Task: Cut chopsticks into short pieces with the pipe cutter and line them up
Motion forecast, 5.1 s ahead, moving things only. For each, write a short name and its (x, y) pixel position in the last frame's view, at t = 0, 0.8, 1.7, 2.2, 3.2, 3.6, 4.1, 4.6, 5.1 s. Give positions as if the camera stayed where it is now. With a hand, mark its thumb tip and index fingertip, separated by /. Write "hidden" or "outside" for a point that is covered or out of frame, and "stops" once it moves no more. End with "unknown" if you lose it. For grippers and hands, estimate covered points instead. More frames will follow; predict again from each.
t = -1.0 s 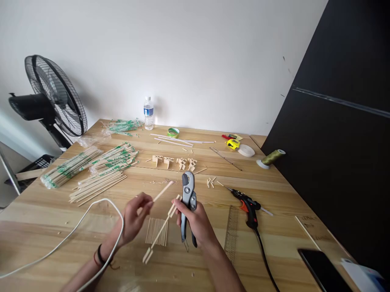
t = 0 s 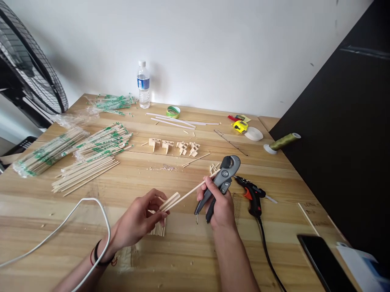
grey pipe cutter: (222, 180) (224, 180) (219, 181) (214, 179) (172, 210) (167, 195) (169, 191) (166, 190) (164, 191)
chopstick measuring jig with short end pieces: (154, 220) (154, 223) (153, 222) (150, 218) (137, 241) (137, 223) hidden hidden hidden
wooden chopstick: (192, 191) (192, 193) (192, 191) (189, 188) (185, 191) (164, 181) (163, 180) (156, 173) (151, 175)
left hand: (171, 212)/(167, 206) (172, 217)/(177, 214) (170, 214)/(176, 210) (167, 208)/(170, 211) (148, 229)/(156, 222) (146, 213)/(149, 210) (133, 196)/(133, 184) (164, 200)/(168, 187) (158, 194)/(161, 184)
right hand: (205, 176)/(206, 181) (205, 177)/(207, 180) (202, 177)/(204, 181) (201, 176)/(196, 180) (185, 208)/(174, 203) (173, 201)/(175, 200) (175, 199)/(176, 197) (167, 200)/(169, 195) (169, 196)/(171, 195)

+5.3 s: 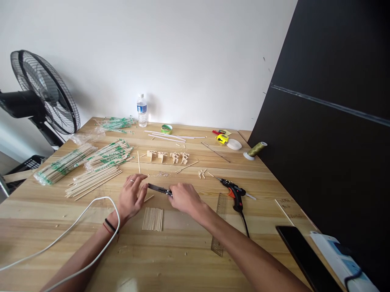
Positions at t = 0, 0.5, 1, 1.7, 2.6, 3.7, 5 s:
grey pipe cutter: (165, 191) (187, 183) (196, 192) (195, 200) (195, 199) (195, 196) (189, 180)
chopstick measuring jig with short end pieces: hidden (125, 205) (125, 205) (125, 205) (125, 205) (130, 203) (158, 208)
wooden chopstick: (140, 168) (172, 192) (183, 200) (184, 207) (185, 207) (182, 203) (176, 187)
short chopstick piece: (149, 199) (145, 201) (141, 203) (144, 217) stops
left hand: (147, 186)/(151, 181) (157, 204)/(161, 207) (138, 204)/(137, 209) (136, 231)/(145, 213) (141, 228)/(149, 209) (138, 198)/(136, 201) (169, 202)/(174, 208)
right hand: (170, 195)/(171, 195) (173, 184)/(175, 194) (183, 191)/(183, 200) (182, 199)/(183, 207) (183, 199)/(183, 207) (182, 197)/(182, 203) (175, 185)/(177, 185)

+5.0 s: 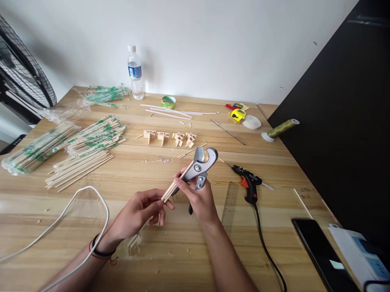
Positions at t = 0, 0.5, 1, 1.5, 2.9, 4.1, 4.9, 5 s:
grey pipe cutter: (195, 172) (194, 173) (189, 175) (178, 188) (164, 181) (156, 180) (188, 174) (193, 180)
chopstick measuring jig with short end pieces: (154, 211) (153, 214) (146, 207) (144, 212) (105, 205) stops
wooden chopstick: (178, 181) (178, 182) (168, 179) (174, 180) (148, 182) (140, 173) (170, 190) (175, 195)
left hand: (168, 201)/(174, 206) (168, 200)/(174, 206) (162, 192)/(160, 204) (160, 199)/(160, 212) (153, 190)/(157, 170) (146, 185)/(149, 173) (142, 198)/(154, 184) (136, 197)/(149, 180)
right hand: (176, 178)/(179, 177) (174, 179)/(178, 180) (175, 179)/(174, 184) (186, 189)/(179, 181) (167, 186)/(169, 184) (162, 186)/(164, 183) (171, 180)/(172, 183) (176, 184)/(177, 186)

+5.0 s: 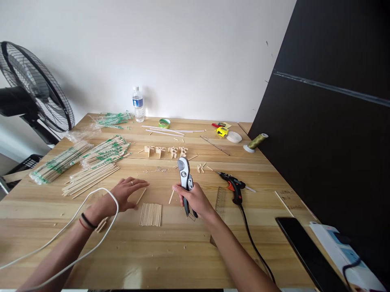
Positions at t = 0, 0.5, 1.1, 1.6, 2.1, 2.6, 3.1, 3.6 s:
grey pipe cutter: (186, 182) (190, 195) (171, 197) (172, 199) stops
chopstick measuring jig with short end pieces: (115, 208) (115, 208) (115, 208) (115, 208) (115, 208) (115, 208) (115, 208) (118, 198)
wooden chopstick: (172, 196) (177, 212) (167, 217) (164, 215) stops
short chopstick piece: (141, 195) (136, 206) (140, 214) stops
left hand: (139, 203)/(150, 186) (133, 209)/(142, 194) (138, 221)/(148, 202) (140, 221)/(149, 203) (139, 221)/(149, 203) (139, 222)/(150, 203) (141, 222)/(149, 203) (127, 196)/(129, 188)
right hand: (172, 186)/(174, 190) (177, 199)/(179, 204) (166, 207)/(174, 215) (167, 208)/(168, 214) (165, 209)/(163, 207) stops

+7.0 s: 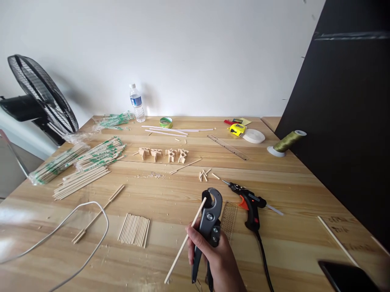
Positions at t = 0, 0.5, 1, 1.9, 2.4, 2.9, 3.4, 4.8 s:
grey pipe cutter: (208, 227) (211, 225) (209, 228) (211, 221) (211, 226) (203, 222) (202, 223) (168, 257)
chopstick measuring jig with short end pieces: (100, 213) (100, 213) (100, 213) (135, 266) outside outside outside outside
wooden chopstick: (186, 240) (187, 232) (186, 238) (185, 225) (186, 232) (180, 231) (181, 230) (177, 229)
right hand: (188, 224)/(189, 235) (191, 220)/(193, 225) (187, 226)/(189, 228) (189, 217)/(191, 216) (190, 220)/(193, 219) (183, 219)/(187, 220) (182, 219)/(186, 221) (187, 246)/(169, 235)

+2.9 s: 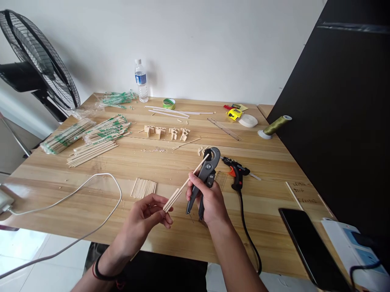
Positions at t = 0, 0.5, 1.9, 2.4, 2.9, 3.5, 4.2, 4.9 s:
grey pipe cutter: (205, 175) (204, 176) (176, 200) (173, 191) (176, 179) (178, 187) (187, 187) (208, 179)
chopstick measuring jig with short end pieces: (155, 220) (156, 218) (148, 222) (147, 214) (113, 191) (100, 193) stops
wooden chopstick: (186, 182) (186, 182) (184, 181) (175, 175) (171, 168) (173, 169) (179, 167) (192, 180)
left hand: (169, 209)/(170, 205) (174, 206)/(170, 203) (160, 208)/(162, 210) (160, 201)/(159, 200) (127, 178)/(125, 180) (179, 191)/(182, 176) (187, 184)/(189, 178) (184, 214)/(197, 207)
right hand: (189, 173)/(191, 177) (189, 173)/(190, 177) (190, 194)/(178, 185) (180, 195)/(178, 191) (179, 184)/(183, 185) (181, 192)/(184, 191) (190, 189)/(193, 190) (192, 177)/(192, 186)

